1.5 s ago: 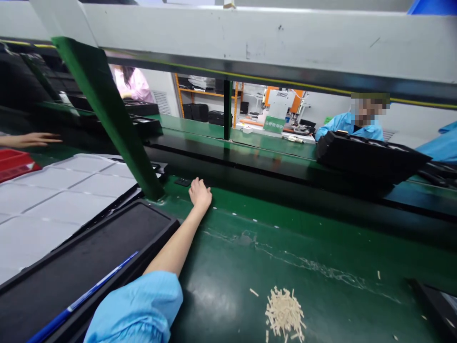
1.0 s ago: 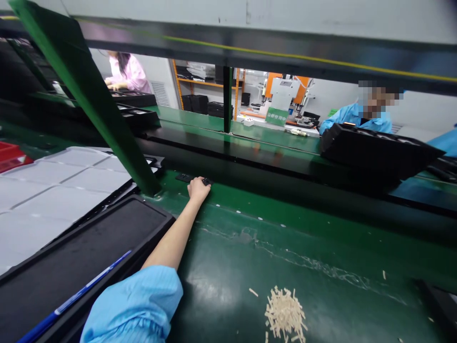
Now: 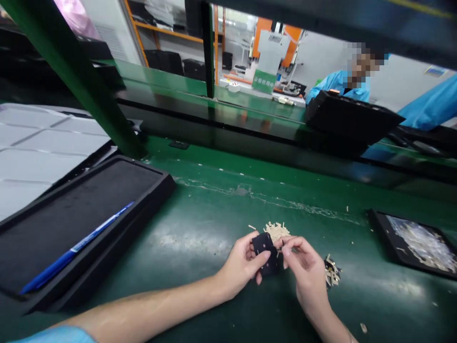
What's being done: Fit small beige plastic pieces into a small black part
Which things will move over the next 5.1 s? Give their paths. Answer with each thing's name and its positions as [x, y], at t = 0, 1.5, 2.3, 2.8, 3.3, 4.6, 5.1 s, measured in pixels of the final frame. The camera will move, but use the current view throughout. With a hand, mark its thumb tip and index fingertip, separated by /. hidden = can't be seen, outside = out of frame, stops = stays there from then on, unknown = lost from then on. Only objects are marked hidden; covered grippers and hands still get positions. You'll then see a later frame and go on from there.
tiny beige and black strip: [281, 250] [275, 242] [276, 242] [276, 241] [276, 240] hidden hidden
left hand: [276, 251]/[265, 250] [273, 260]/[268, 255] [274, 262]/[269, 255] [274, 261]/[268, 254] [276, 258]/[268, 253] [266, 263]/[273, 232] [259, 258]/[280, 239]
right hand: [283, 248]/[283, 254] [277, 246]/[279, 251] [276, 245]/[279, 250] [277, 245]/[279, 250] [276, 243]/[278, 246] [274, 258]/[278, 259] [273, 259]/[280, 265]

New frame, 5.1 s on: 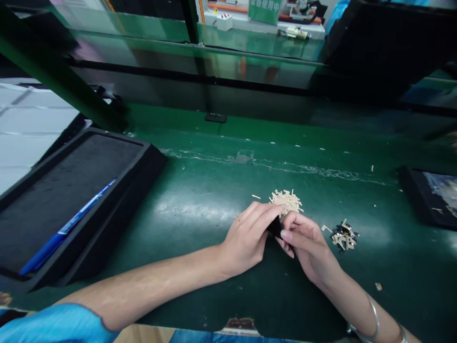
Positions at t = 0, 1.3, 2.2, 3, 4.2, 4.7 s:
small black plastic plate: [275, 227] hidden [358, 114] stops
left hand: [265, 228]/[289, 209] [269, 207]/[275, 192] [269, 155]/[270, 156] [254, 183]/[258, 185] [284, 225]/[277, 230] unknown
right hand: [281, 231]/[289, 236] [287, 225]/[285, 231] [288, 224]/[280, 226] [274, 240]/[270, 247] [286, 223]/[283, 224] [281, 222]/[277, 221]

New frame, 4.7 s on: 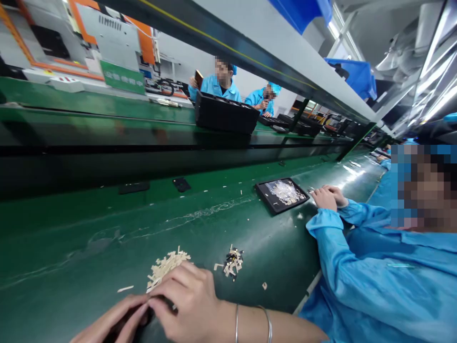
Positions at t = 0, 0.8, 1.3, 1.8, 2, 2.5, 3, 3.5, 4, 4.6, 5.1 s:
small beige plastic strip: hidden hidden hidden hidden hidden [151, 292] [151, 293] [152, 294] [144, 302] [138, 318] [139, 323]
small beige plastic strip: hidden [176, 289] [173, 290] outside stops
right hand: [153, 301]/[153, 301] [174, 271]/[169, 281] [170, 280]/[157, 281] [164, 293]/[150, 298] [164, 293]/[150, 298] [163, 292]/[145, 299] [160, 295]/[146, 299] [161, 293]/[153, 302] [163, 291]/[149, 296] [154, 314]/[138, 326] [154, 317]/[137, 330]

